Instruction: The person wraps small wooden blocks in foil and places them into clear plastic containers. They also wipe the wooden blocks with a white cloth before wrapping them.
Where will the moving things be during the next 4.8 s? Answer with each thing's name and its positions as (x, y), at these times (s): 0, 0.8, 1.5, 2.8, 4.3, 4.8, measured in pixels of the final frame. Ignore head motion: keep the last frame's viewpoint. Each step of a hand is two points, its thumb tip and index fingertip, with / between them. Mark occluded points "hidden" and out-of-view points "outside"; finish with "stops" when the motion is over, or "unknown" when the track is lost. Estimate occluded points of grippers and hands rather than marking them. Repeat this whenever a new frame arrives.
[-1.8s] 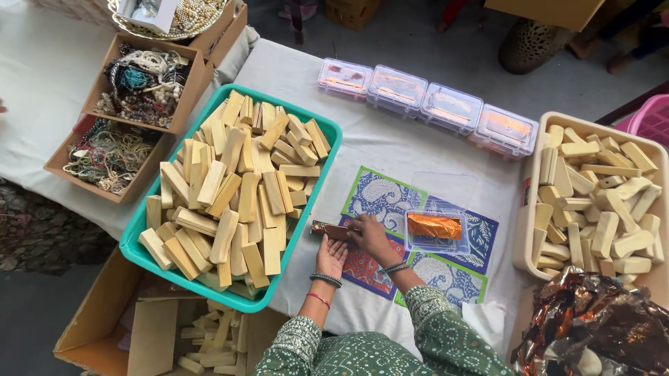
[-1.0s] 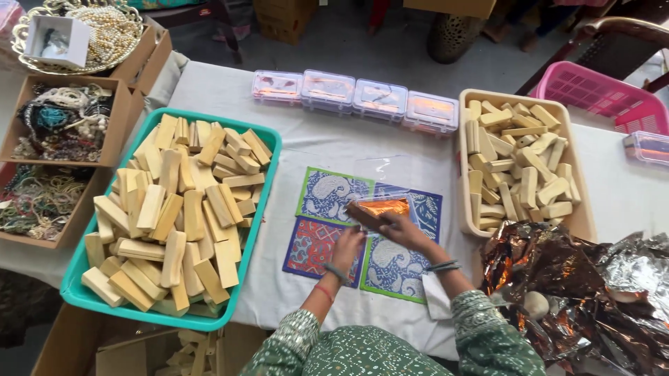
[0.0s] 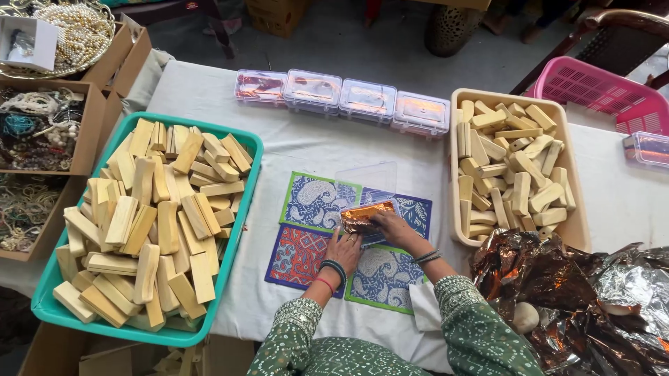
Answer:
clear plastic container: (369, 219) (367, 216) (370, 219) (365, 219) (364, 226) (367, 234)
left hand: (362, 252)/(360, 234) (359, 238)/(357, 226) (357, 241)/(348, 231) (352, 233)/(347, 230) (331, 247)/(327, 230) (327, 237)/(325, 229)
right hand: (378, 228)/(371, 218) (376, 227)/(365, 219) (396, 223)/(392, 215) (374, 225)/(375, 220) (386, 242)/(380, 225) (387, 247)/(381, 230)

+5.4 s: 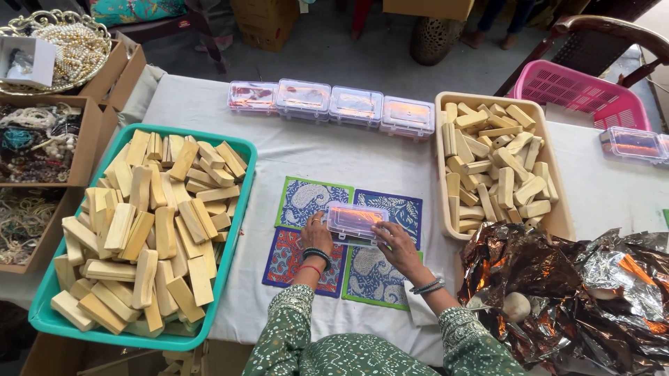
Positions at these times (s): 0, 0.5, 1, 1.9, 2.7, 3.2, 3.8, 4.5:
left hand: (326, 229)/(329, 221) (325, 227)/(323, 221) (328, 231)/(326, 231) (337, 249)/(336, 231) (338, 248)/(334, 231) (335, 247)/(333, 232) (336, 249)/(334, 231) (329, 248)/(332, 233)
right hand: (378, 244)/(372, 226) (377, 248)/(370, 232) (376, 250)/(370, 237) (376, 254)/(367, 240) (375, 255)/(366, 240) (374, 255)/(366, 238) (378, 256)/(366, 239) (379, 259)/(368, 240)

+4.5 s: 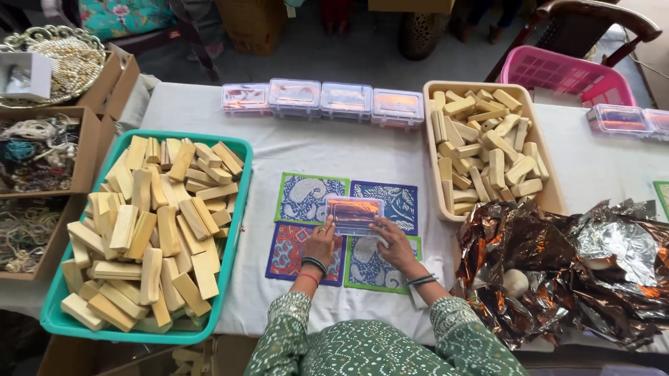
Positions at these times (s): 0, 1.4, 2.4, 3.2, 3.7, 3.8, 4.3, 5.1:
foil-wrapped block: (353, 218) (348, 220) (261, 131) (243, 113) (234, 104) (235, 100) (235, 100) hidden
clear plastic container: (353, 214) (347, 216) (254, 122) (230, 96) (232, 95) (240, 86) stops
left hand: (331, 238)/(333, 224) (326, 239)/(324, 221) (243, 142)/(243, 151) (216, 112)/(207, 114) (216, 112)/(205, 110) (218, 112)/(200, 107) (332, 215)/(336, 215) (328, 239)/(334, 242)
right hand: (380, 245)/(368, 227) (370, 227)/(375, 223) (369, 228)/(386, 215) (374, 248)/(387, 234) (371, 251)/(385, 238) (367, 250)/(382, 237) (367, 229)/(381, 214) (485, 296)/(485, 294)

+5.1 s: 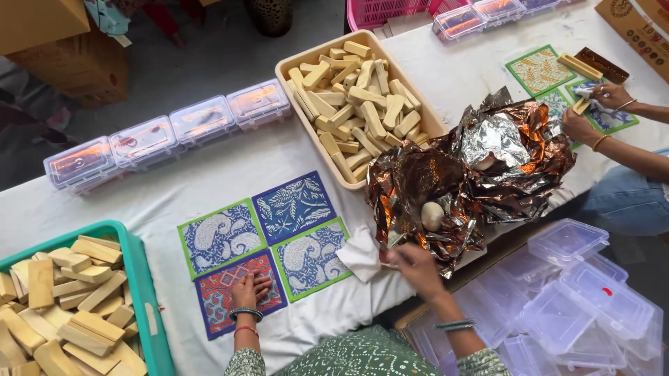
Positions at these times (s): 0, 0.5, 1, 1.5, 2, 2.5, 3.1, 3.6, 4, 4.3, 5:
white cloth: (361, 254) (361, 254) (361, 254) (357, 251) (351, 251) (351, 250) (343, 251) (219, 266) (228, 263) (230, 263) (246, 239)
wooden block: (92, 337) (92, 337) (92, 337) (92, 337) (92, 337) (82, 320) (145, 291) (244, 241) (248, 239) (248, 235) (267, 259)
left hand: (250, 271)/(259, 270) (253, 271)/(261, 270) (254, 281)/(253, 276) (79, 350)/(79, 345) (69, 334)/(43, 334) (95, 302)/(89, 294) (121, 295)/(148, 288) (231, 255)/(242, 243) (229, 256)/(248, 244) (220, 258)/(244, 243) (256, 260)/(263, 247)
right hand: (390, 257)/(392, 254) (412, 222)/(417, 216) (396, 266)/(397, 265) (359, 262)/(354, 244) (351, 258)/(349, 247) (352, 261)/(350, 249) (342, 252)/(342, 241) (224, 284)/(212, 269) (233, 280)/(223, 263) (234, 283)/(222, 272) (251, 249)/(238, 233)

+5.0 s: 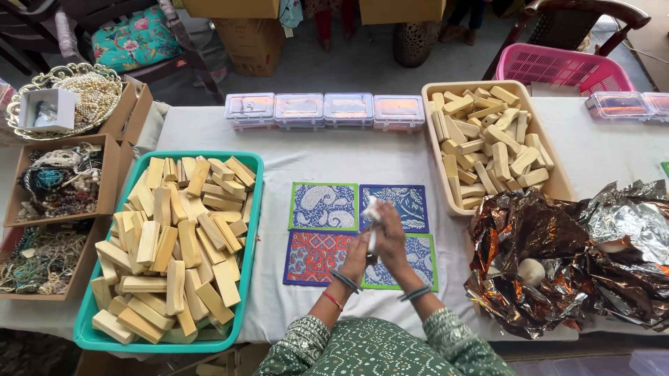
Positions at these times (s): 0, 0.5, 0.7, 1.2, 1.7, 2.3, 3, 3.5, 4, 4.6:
white cloth: (371, 214) (376, 221) (388, 214) (379, 223) (375, 222) (378, 223) (352, 241) (366, 203) (355, 239) (372, 222)
wooden block: (372, 240) (373, 244) (377, 239) (376, 245) (374, 248) (374, 255) (355, 223) (367, 235) (349, 217) (365, 235)
left hand: (367, 236)/(375, 229) (365, 233)/(376, 243) (366, 234)/(379, 244) (369, 233)/(376, 229) (366, 234)/(379, 234) (367, 235)/(380, 234) (346, 229)/(361, 228) (360, 223)/(371, 232) (328, 221)/(354, 216) (361, 217)/(372, 223)
right hand: (380, 223)/(376, 204) (384, 221)/(380, 208) (394, 213)/(387, 209) (383, 224)/(383, 215) (378, 224)/(378, 211) (382, 225)/(383, 210) (359, 261)/(353, 247) (374, 199)/(375, 196) (355, 257)/(348, 244) (377, 200)/(371, 207)

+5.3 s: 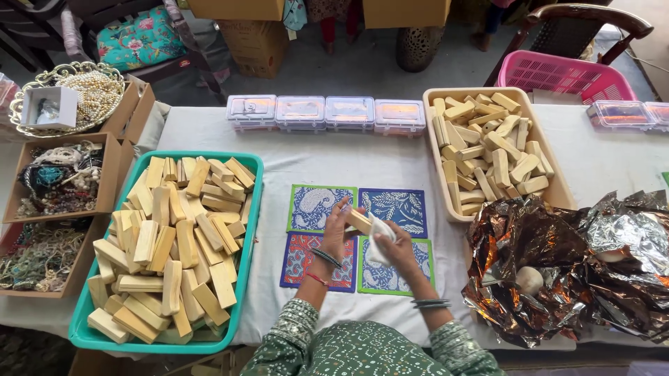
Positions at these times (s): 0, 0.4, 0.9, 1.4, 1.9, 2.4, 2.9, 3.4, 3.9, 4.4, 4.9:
white cloth: (378, 240) (400, 216) (399, 213) (365, 251) (372, 207) (350, 244) (361, 221) (357, 228) (346, 233) (341, 244) (349, 204)
wooden block: (359, 221) (383, 234) (381, 232) (355, 224) (365, 226) (346, 224) (355, 231) (344, 222) (340, 217) (337, 218) (346, 233)
left hand: (348, 208)/(351, 201) (389, 248)/(384, 230) (381, 245)/(376, 227) (346, 223)/(351, 214) (360, 226)/(367, 231) (335, 218)/(349, 221) (364, 230)/(368, 234) (335, 209)/(345, 205) (329, 212)/(344, 208) (325, 209)/(342, 201) (340, 210)/(351, 215)
right hand: (376, 234)/(374, 226) (405, 211)/(402, 205) (408, 206)/(399, 208) (362, 261)/(363, 245) (374, 200)/(373, 199) (351, 260)/(350, 243) (365, 216)/(364, 212) (355, 239)/(355, 221) (347, 247)/(345, 231) (346, 260)/(341, 247) (353, 210)/(350, 203)

